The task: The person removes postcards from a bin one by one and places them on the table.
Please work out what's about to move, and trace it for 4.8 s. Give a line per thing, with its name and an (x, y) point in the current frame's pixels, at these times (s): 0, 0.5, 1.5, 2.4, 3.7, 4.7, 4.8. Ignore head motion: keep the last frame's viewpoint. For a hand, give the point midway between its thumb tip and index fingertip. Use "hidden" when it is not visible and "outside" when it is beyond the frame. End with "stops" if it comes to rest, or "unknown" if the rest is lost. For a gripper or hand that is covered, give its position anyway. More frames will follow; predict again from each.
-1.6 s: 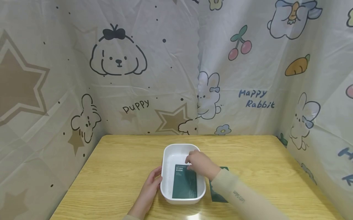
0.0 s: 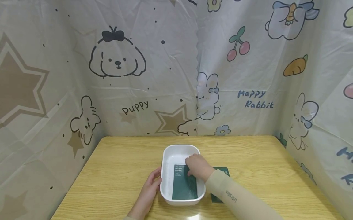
green postcard with small corner text: (185, 182) (185, 181) (185, 178) (212, 169) (221, 182) stops
right hand: (184, 168) (184, 168) (183, 158) (209, 150) (215, 162) stops

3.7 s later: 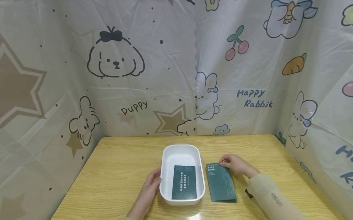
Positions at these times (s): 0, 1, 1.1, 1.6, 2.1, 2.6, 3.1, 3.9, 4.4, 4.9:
right hand: (214, 162) (214, 164) (214, 165) (214, 165) (215, 164) (213, 163) (196, 161) (182, 171) stops

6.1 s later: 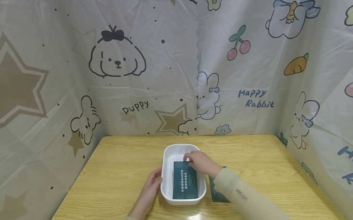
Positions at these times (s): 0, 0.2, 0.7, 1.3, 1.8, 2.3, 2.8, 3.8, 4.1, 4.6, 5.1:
green postcard with vertical text lines: (185, 180) (185, 180) (186, 179) (191, 171) (210, 169) (223, 178) (222, 181) stops
right hand: (182, 161) (183, 161) (186, 160) (193, 152) (209, 149) (217, 157) (216, 161) (215, 164) stops

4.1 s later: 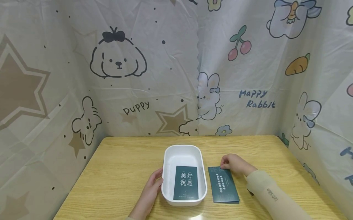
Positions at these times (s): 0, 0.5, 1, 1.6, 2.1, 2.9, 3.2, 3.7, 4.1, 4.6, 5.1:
right hand: (216, 165) (215, 165) (215, 165) (215, 165) (203, 157) (187, 168) stops

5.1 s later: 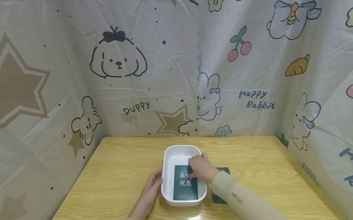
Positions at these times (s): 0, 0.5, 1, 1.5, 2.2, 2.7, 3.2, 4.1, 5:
green postcard with four large characters: (185, 182) (186, 181) (185, 181) (186, 175) (202, 162) (218, 170) (223, 176) (222, 182) (223, 185)
right hand: (185, 170) (185, 164) (185, 162) (190, 158) (206, 144) (217, 151) (221, 156) (218, 163) (218, 165)

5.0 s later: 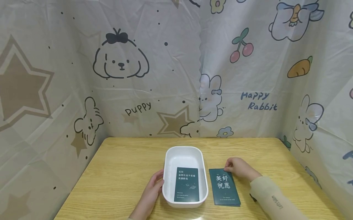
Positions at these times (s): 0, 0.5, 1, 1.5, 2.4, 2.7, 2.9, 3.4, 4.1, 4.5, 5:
right hand: (220, 167) (220, 168) (220, 167) (219, 167) (201, 161) (194, 164) (190, 166) (185, 170) (185, 172) stops

